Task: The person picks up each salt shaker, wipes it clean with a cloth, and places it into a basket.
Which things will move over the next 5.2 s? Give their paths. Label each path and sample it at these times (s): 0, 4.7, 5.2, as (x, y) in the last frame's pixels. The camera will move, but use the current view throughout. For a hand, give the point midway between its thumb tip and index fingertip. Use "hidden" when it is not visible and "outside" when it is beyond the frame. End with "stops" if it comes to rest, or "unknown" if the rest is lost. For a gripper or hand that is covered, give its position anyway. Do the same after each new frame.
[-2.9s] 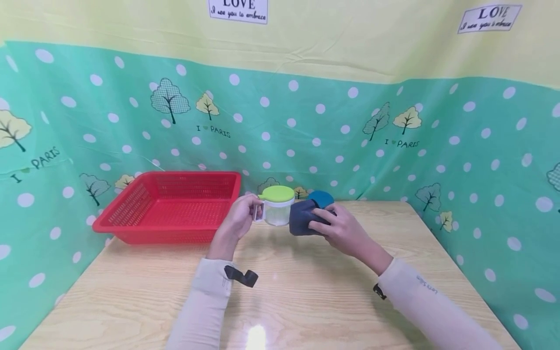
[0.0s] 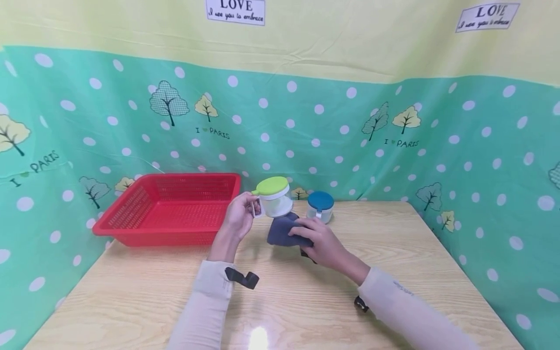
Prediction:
dark gray cloth: (288, 231) (380, 225) (380, 225)
right hand: (291, 241) (376, 232) (378, 232)

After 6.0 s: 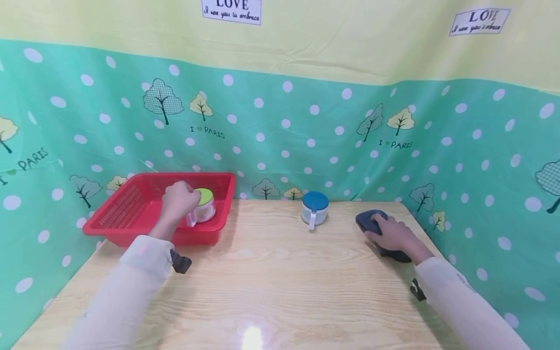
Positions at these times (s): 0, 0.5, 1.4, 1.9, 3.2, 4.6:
salt shaker with blue lid: (315, 208) (315, 208) (315, 208) (315, 208) (312, 210) (294, 207)
dark gray cloth: (375, 227) (378, 231) (374, 229) (372, 228) (370, 225) (353, 207)
left hand: (189, 200) (231, 192) (278, 215) (298, 221) (302, 218) (277, 208)
right hand: (369, 227) (373, 220) (369, 230) (366, 233) (368, 231) (351, 209)

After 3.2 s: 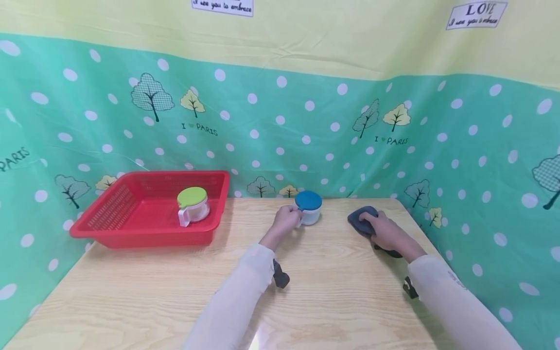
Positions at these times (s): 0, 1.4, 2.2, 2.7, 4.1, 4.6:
salt shaker with blue lid: (308, 208) (289, 205) (289, 196) (287, 192) stops
dark gray cloth: (367, 223) (349, 205) (333, 204) (324, 203) (316, 207) (309, 212)
left hand: (297, 217) (272, 206) (270, 200) stops
right hand: (364, 228) (348, 207) (332, 210) (325, 212) (316, 218) (312, 222)

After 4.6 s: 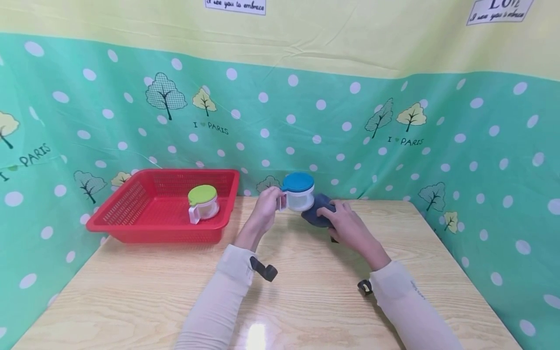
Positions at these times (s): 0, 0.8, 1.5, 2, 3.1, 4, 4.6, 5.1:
dark gray cloth: (318, 213) (306, 219) (322, 210) (330, 204) (329, 201) (325, 202) (319, 203) (315, 206)
right hand: (321, 223) (310, 229) (324, 219) (330, 215) (331, 213) (326, 214) (321, 217) (316, 220)

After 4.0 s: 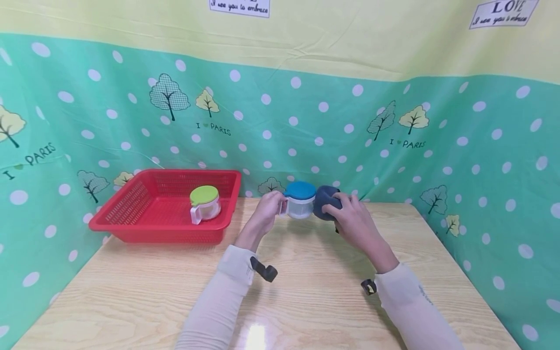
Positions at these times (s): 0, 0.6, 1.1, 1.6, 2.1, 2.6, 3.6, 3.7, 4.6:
dark gray cloth: (326, 203) (321, 205) (317, 208) (311, 211) (307, 215) (301, 223) (300, 229) (301, 228) (312, 219)
right hand: (327, 215) (322, 218) (317, 222) (312, 226) (309, 230) (306, 236) (305, 240) (306, 239) (320, 225)

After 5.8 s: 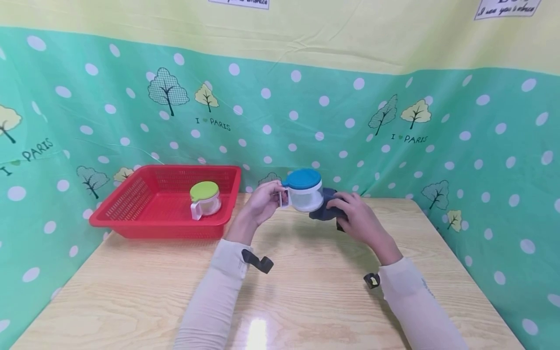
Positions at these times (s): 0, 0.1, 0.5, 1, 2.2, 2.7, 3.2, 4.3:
salt shaker with blue lid: (304, 190) (305, 190) (307, 190) (304, 185) (288, 181) (290, 185) (292, 187) (293, 196)
dark gray cloth: (327, 206) (327, 207) (326, 211) (319, 213) (308, 216) (306, 207) (310, 201) (322, 198)
left hand: (278, 192) (278, 192) (280, 191) (278, 188) (268, 185) (273, 188) (274, 191) (272, 195)
right hand: (330, 213) (330, 213) (330, 212) (325, 213) (317, 221) (317, 217) (320, 210) (331, 205)

